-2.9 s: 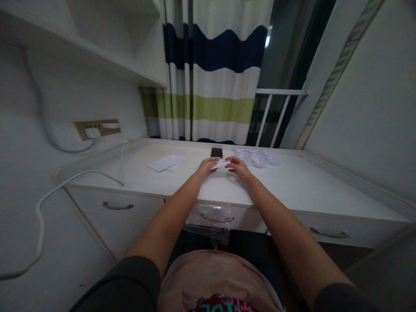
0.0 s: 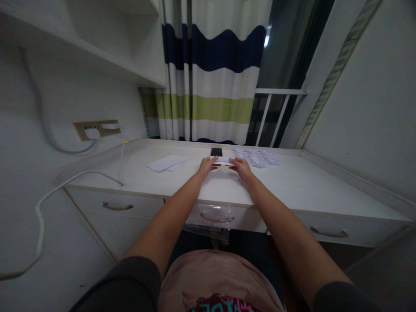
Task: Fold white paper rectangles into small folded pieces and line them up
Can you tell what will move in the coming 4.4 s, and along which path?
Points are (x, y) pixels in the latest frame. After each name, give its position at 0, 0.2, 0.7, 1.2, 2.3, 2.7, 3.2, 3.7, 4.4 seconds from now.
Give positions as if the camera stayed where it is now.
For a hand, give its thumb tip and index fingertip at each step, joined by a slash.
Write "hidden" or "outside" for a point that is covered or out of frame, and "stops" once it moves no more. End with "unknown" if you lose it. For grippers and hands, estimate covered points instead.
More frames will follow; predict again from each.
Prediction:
left hand: (219, 157)/(219, 159) (220, 157)/(221, 160) (222, 159)/(222, 162) (223, 160)/(224, 160) (224, 166)/(223, 165) (223, 168)/(222, 164) (222, 167)/(221, 164) (220, 164)/(219, 161) (220, 163)/(219, 160)
right hand: (227, 158)/(229, 161) (228, 158)/(230, 162) (225, 162)/(227, 164) (227, 162)/(227, 161) (224, 166)/(225, 163) (224, 167)/(224, 166) (223, 167)/(224, 167) (224, 163)/(227, 163) (226, 161)/(229, 162)

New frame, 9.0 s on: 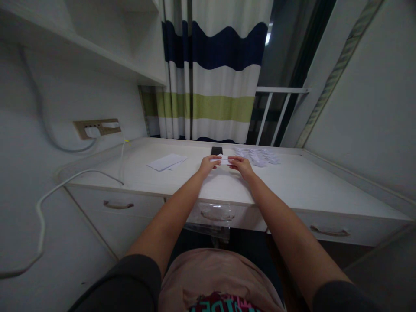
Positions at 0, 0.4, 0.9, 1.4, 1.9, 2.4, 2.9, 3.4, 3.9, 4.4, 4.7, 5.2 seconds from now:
white folded paper: (224, 160) (224, 160) (224, 161) (224, 162) (224, 161) (225, 161) (225, 164) (225, 163) (225, 167) stops

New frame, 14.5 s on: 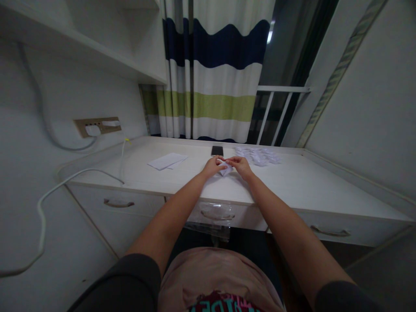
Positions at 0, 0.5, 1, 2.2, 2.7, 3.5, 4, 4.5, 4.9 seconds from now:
left hand: (227, 168)/(224, 162) (228, 164)/(226, 162) (228, 165)/(226, 161) (229, 162)/(227, 165) (226, 160)/(225, 165) (225, 161)/(225, 161) stops

